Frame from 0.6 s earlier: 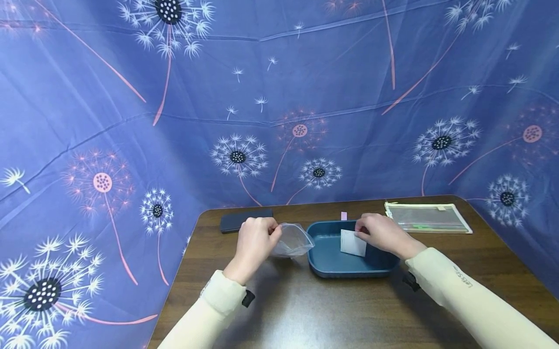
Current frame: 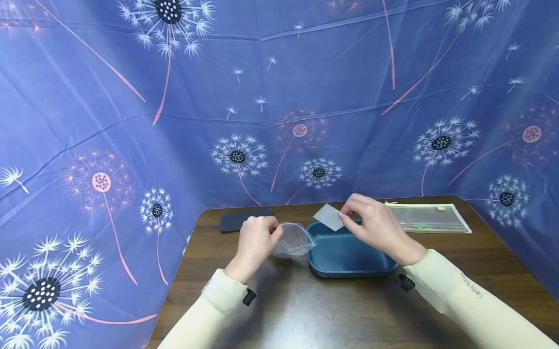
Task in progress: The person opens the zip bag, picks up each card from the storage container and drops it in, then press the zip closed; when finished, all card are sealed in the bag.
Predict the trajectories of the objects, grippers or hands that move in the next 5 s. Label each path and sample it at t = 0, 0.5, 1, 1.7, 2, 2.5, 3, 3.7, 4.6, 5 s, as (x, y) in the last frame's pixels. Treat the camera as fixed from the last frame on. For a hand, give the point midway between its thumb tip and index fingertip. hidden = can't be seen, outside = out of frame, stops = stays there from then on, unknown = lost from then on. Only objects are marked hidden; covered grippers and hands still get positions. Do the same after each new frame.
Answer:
clear plastic zip bag: (293, 241) (290, 244) (290, 244) (291, 245) (289, 246) (289, 246) (290, 243) (286, 241) (281, 243) (279, 248)
white card: (329, 217) (304, 224) (295, 239) hidden hidden hidden hidden hidden hidden hidden
left hand: (285, 230) (285, 230) (286, 231) (287, 232) (287, 232) (286, 232) (285, 231) (276, 232) (265, 237) (265, 240)
right hand: (348, 219) (326, 226) (311, 238) (295, 242) (293, 244) (291, 246) (297, 230) (307, 245) (305, 234) (299, 237)

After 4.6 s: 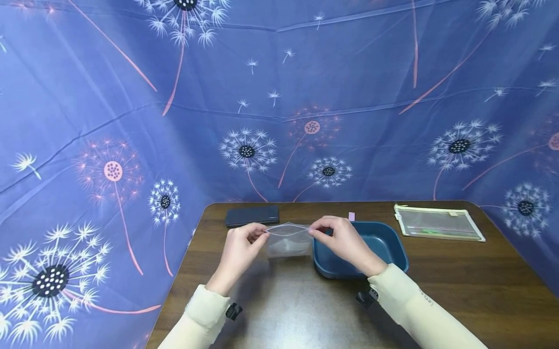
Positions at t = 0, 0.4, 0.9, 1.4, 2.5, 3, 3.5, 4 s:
clear plastic zip bag: (289, 241) (287, 246) (284, 252) (282, 254) (281, 250) (282, 248) (283, 249) (283, 255)
left hand: (273, 235) (273, 238) (274, 238) (273, 238) (270, 237) (267, 236) (265, 236) (261, 244)
right hand: (314, 234) (308, 237) (280, 239) (275, 237) (288, 235) (304, 233) (311, 235) (311, 241)

